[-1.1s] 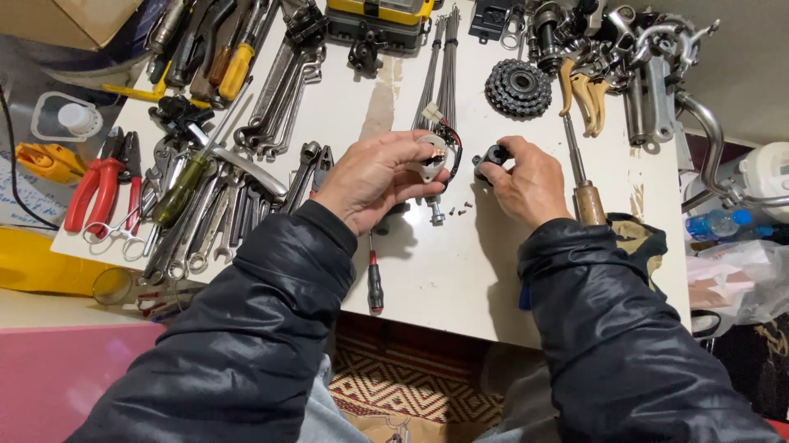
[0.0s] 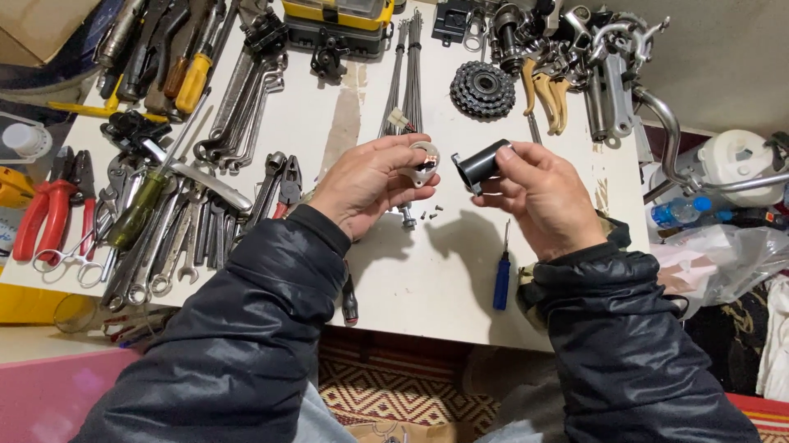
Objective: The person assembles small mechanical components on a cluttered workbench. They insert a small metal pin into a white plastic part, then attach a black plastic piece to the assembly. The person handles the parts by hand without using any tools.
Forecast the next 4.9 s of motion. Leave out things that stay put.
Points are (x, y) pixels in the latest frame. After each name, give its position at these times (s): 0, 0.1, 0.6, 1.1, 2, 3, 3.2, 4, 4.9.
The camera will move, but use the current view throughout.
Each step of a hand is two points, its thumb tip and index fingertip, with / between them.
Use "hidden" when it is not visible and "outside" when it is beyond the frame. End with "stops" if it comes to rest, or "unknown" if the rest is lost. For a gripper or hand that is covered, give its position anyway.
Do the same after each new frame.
white plastic rotor with copper contacts: (423, 161) (421, 160) (430, 159) (412, 147) (399, 144) (396, 144) (400, 142) (411, 147) (412, 141)
black cylindrical flanged housing: (481, 165) (485, 181) (485, 204) stops
black plastic switch base with wires and white connector: (407, 180) (407, 180) (407, 180) (407, 180) (401, 187) (438, 163) (435, 170) (416, 194) (415, 203)
left hand: (424, 153)/(429, 139) (421, 150)/(426, 136) (431, 150)/(433, 137) (411, 138)/(412, 123) (398, 136)/(402, 125) (395, 130)/(396, 120) (401, 130)/(402, 120) (412, 136)/(410, 130) (415, 130)/(411, 121)
right hand: (497, 151)/(491, 152) (485, 179)/(498, 161) (499, 209)/(512, 172) (432, 202)/(430, 179) (406, 191)/(406, 187) (439, 166)/(442, 152) (436, 174)/(439, 160) (411, 197)/(407, 183) (398, 233)/(413, 182)

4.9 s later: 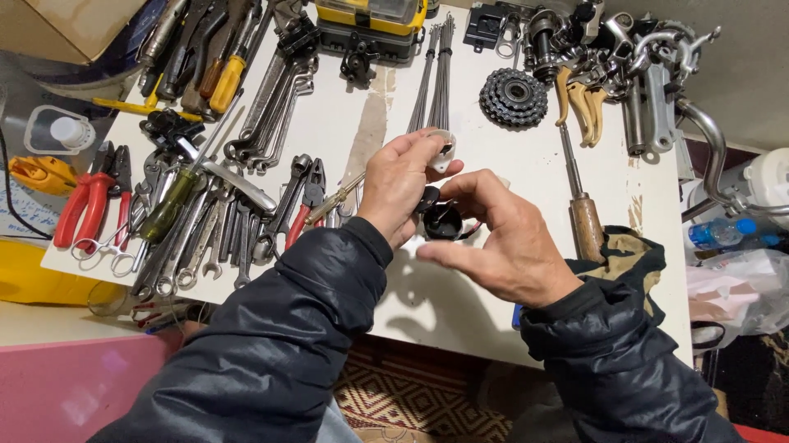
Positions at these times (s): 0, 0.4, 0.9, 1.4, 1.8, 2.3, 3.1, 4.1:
white plastic rotor with copper contacts: (440, 150) (446, 153) (447, 155) (448, 159) (449, 161) (452, 163) (454, 167) (460, 175)
black plastic switch base with wires and white connector: (441, 217) (459, 208) (483, 195) (479, 182) (492, 175) (496, 181) (495, 184) (514, 179)
left hand: (444, 140)/(441, 130) (451, 141)/(449, 131) (450, 144)/(449, 131) (449, 150)/(451, 136) (451, 149)/(458, 137) (450, 149)/(458, 138) (456, 162)/(461, 145) (469, 167)/(465, 150)
right hand: (422, 245)/(440, 194) (447, 219)/(451, 183) (475, 203)/(475, 171) (491, 180)/(485, 161) (502, 173)/(502, 157) (478, 198)/(511, 160) (495, 200)/(501, 148) (510, 194)/(508, 152)

